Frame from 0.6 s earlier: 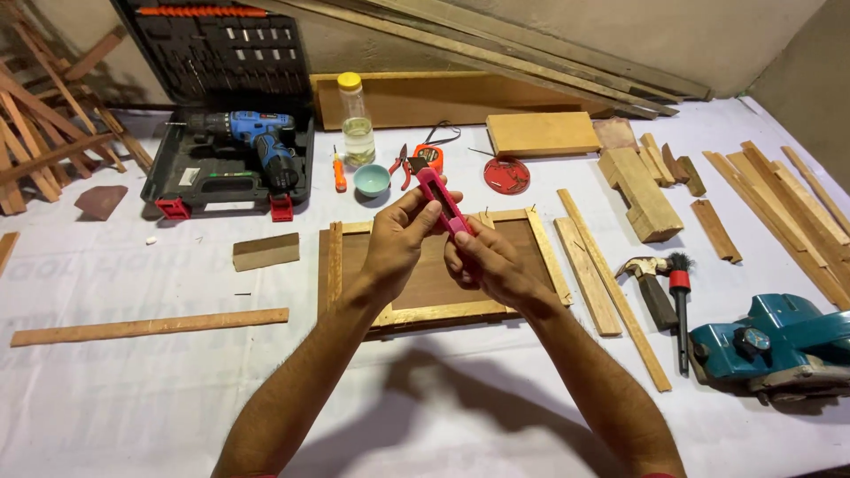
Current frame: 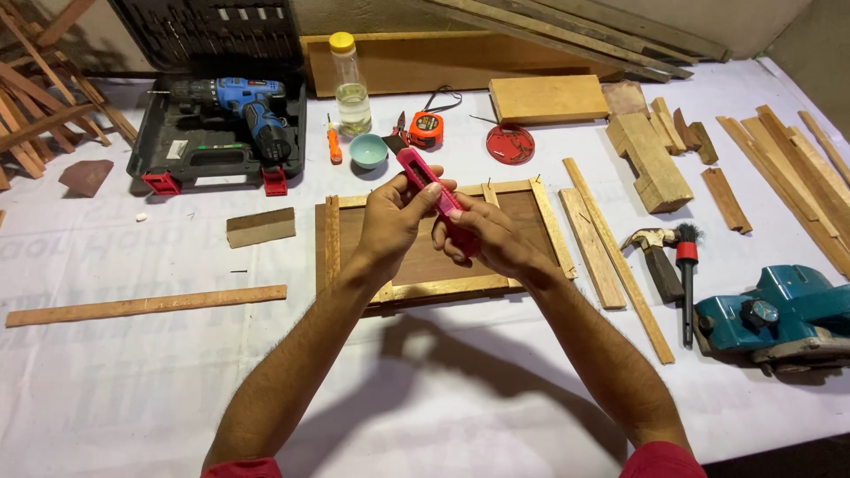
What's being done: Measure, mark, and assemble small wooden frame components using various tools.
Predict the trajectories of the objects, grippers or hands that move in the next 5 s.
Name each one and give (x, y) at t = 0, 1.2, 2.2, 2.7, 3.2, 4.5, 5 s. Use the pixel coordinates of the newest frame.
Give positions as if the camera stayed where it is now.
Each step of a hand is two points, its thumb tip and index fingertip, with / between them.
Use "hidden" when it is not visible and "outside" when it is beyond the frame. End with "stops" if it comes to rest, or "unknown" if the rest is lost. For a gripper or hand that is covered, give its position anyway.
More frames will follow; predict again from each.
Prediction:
pink utility knife: (434, 194) (470, 229) (465, 236) (462, 216) (466, 219) (462, 222) (459, 207)
left hand: (436, 186)/(441, 171) (474, 233)/(467, 211) (464, 247)/(464, 234) (460, 225)/(459, 212) (466, 229)/(465, 214) (461, 230)/(462, 216) (457, 215)/(457, 201)
right hand: (454, 211)/(430, 203) (512, 240)/(516, 215) (477, 277)/(484, 232) (474, 255)/(480, 211) (480, 254)/(486, 213) (476, 261)/(482, 220) (471, 243)/(477, 203)

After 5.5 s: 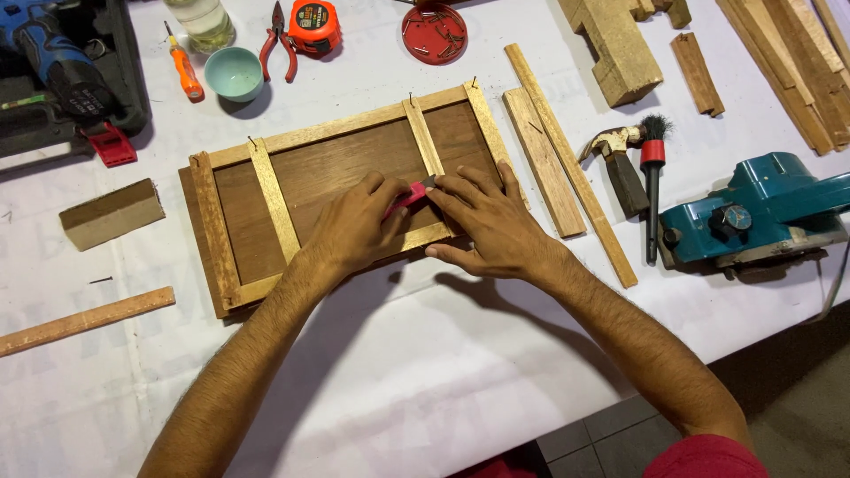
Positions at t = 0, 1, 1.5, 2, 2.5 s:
pink utility knife: (405, 199) (385, 141) (395, 158) (375, 157) (381, 223)
left hand: (405, 216)/(401, 191) (385, 155)/(384, 133) (395, 172)/(392, 155) (402, 150)/(388, 135) (372, 213)/(384, 213)
right hand: (430, 255)/(432, 191) (408, 189)/(409, 132) (422, 210)/(421, 148) (447, 174)/(434, 126) (406, 230)/(398, 273)

